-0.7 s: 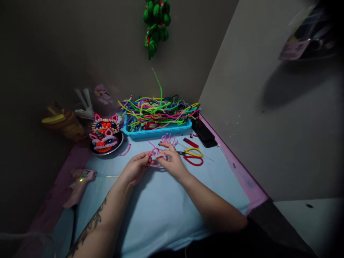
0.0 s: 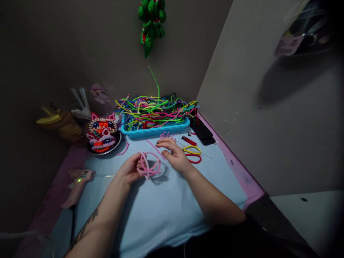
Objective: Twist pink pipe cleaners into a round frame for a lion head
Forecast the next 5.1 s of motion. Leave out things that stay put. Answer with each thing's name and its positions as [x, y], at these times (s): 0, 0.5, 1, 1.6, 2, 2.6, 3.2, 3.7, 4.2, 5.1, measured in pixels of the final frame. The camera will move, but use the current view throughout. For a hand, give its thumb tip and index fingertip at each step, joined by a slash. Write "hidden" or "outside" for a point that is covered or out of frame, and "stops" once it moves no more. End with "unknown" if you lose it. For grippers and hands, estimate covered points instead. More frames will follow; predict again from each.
round pink pipe cleaner frame: [149, 166] [152, 167] [150, 167] [153, 166] [152, 152] [153, 153] [153, 154] [153, 163] [156, 161] [155, 158]
left hand: [145, 154]/[141, 158] [148, 157]/[142, 159] [147, 157]/[143, 158] [150, 156]/[146, 160] [149, 153]/[150, 159] [151, 155]/[152, 159] [152, 157]/[153, 160] [151, 155]/[150, 162] [154, 158]/[155, 164] [153, 157]/[153, 162]
right hand: [162, 150]/[155, 147] [160, 155]/[153, 155] [156, 158]/[151, 156] [158, 154]/[153, 153] [153, 160]/[154, 160] [154, 159]/[154, 161] [157, 155]/[153, 157] [155, 159]/[150, 155] [157, 155]/[156, 158] [157, 156]/[153, 157]

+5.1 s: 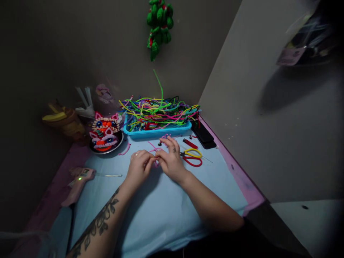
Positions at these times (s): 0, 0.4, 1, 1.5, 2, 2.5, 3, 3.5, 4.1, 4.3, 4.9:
round pink pipe cleaner frame: [156, 158] [156, 159] [158, 164] [155, 157] [159, 157] [161, 156] [156, 165] [152, 155] [151, 153] [151, 153] [152, 157]
left hand: [155, 157]/[155, 162] [154, 159]/[155, 162] [155, 158]/[155, 165] [149, 153]/[147, 158] [151, 159]/[153, 149] [150, 155]/[148, 153] [150, 156]/[149, 157] [145, 155]/[145, 150] [144, 155]/[144, 147] [144, 155]/[142, 150] [145, 157]/[146, 148]
right hand: [159, 157]/[155, 158] [158, 160]/[157, 161] [159, 158]/[156, 160] [166, 148]/[159, 145] [164, 146]/[163, 148] [166, 146]/[165, 149] [159, 153]/[159, 156] [166, 144]/[157, 151] [159, 150]/[161, 153] [161, 151]/[160, 145] [157, 162]/[155, 149]

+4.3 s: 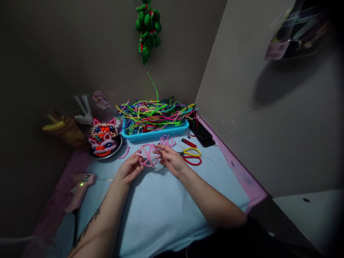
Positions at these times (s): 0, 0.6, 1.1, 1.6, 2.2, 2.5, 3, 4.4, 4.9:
left hand: [142, 158]/[140, 153] [143, 160]/[144, 151] [143, 159]/[143, 152] [143, 159]/[142, 154] [142, 157]/[139, 153] [140, 155]/[137, 152] [149, 159]/[146, 151] [151, 161]/[143, 160] [149, 159]/[142, 160]
right hand: [159, 152]/[157, 147] [155, 165]/[152, 151] [156, 161]/[156, 153] [163, 155]/[161, 149] [155, 157]/[158, 159] [156, 156]/[158, 155] [155, 159]/[153, 159] [156, 160]/[151, 161] [156, 160]/[150, 160]

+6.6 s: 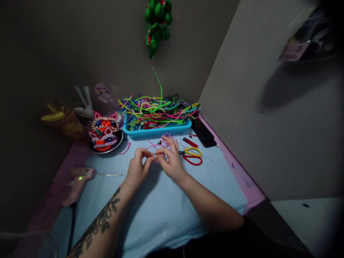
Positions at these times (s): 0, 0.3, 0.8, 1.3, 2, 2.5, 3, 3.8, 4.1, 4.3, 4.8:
round pink pipe cleaner frame: [154, 154] [159, 156] [159, 156] [158, 152] [156, 154] [156, 161] [157, 162] [149, 150] [152, 154] [153, 156] [149, 149]
left hand: [152, 157]/[149, 155] [155, 158]/[155, 152] [157, 160]/[159, 153] [154, 158]/[153, 146] [152, 158]/[147, 153] [152, 157]/[147, 153] [154, 157]/[147, 154] [142, 150]/[142, 141] [145, 153]/[146, 145] [146, 154]/[148, 148] [139, 149]/[139, 140]
right hand: [158, 155]/[156, 155] [161, 152]/[158, 151] [162, 152]/[158, 152] [166, 147]/[164, 150] [158, 156]/[155, 158] [158, 156]/[155, 157] [158, 156]/[154, 158] [173, 144]/[168, 150] [164, 148]/[163, 144] [162, 150]/[161, 146] [162, 153]/[160, 154]

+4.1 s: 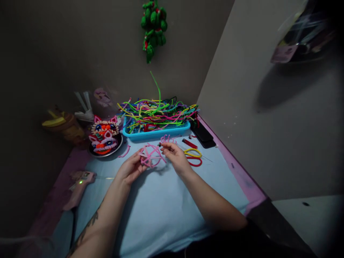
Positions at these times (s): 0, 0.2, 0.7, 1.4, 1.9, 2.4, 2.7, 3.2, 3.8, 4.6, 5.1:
round pink pipe cleaner frame: [152, 156] [153, 158] [148, 152] [144, 160] [150, 148] [151, 149] [152, 150] [154, 152] [150, 149] [153, 170] [154, 169]
left hand: [144, 155]/[146, 148] [145, 156]/[147, 150] [139, 151]/[139, 142] [131, 148]/[140, 148] [156, 158]/[154, 154] [157, 159]/[156, 160] [157, 161]/[158, 162] [158, 162]/[160, 163] [149, 158]/[147, 159] [143, 173]/[141, 170] [144, 170]/[145, 164]
right hand: [163, 150]/[162, 146] [161, 152]/[160, 148] [162, 155]/[159, 156] [151, 167]/[151, 170] [157, 156]/[157, 159] [160, 152]/[161, 156] [161, 151]/[163, 156] [163, 149]/[165, 153] [167, 145]/[165, 145] [163, 169]/[160, 171] [166, 160]/[160, 160]

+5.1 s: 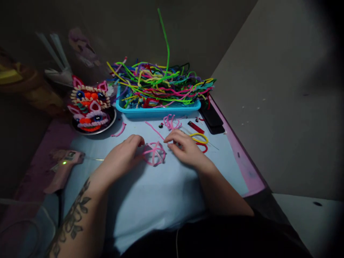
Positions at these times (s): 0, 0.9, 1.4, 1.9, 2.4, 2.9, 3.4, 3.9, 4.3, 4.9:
round pink pipe cleaner frame: [154, 153] [151, 146] [153, 148] [154, 147] [151, 146] [145, 145] [150, 151] [151, 149] [150, 152] [150, 156]
left hand: [141, 154]/[142, 147] [144, 155]/[147, 153] [146, 150]/[145, 156] [148, 153]/[148, 155] [146, 154]/[146, 158] [137, 150]/[136, 153] [138, 150]/[139, 149] [136, 151]/[139, 147] [142, 155]/[144, 154] [143, 162]/[142, 163]
right hand: [169, 145]/[161, 144] [151, 153]/[148, 151] [151, 154]/[149, 155] [153, 151]/[151, 152] [155, 148]/[153, 148] [167, 141]/[167, 126] [160, 144]/[157, 140] [167, 148]/[162, 146] [164, 153]/[159, 150] [155, 165]/[156, 164]

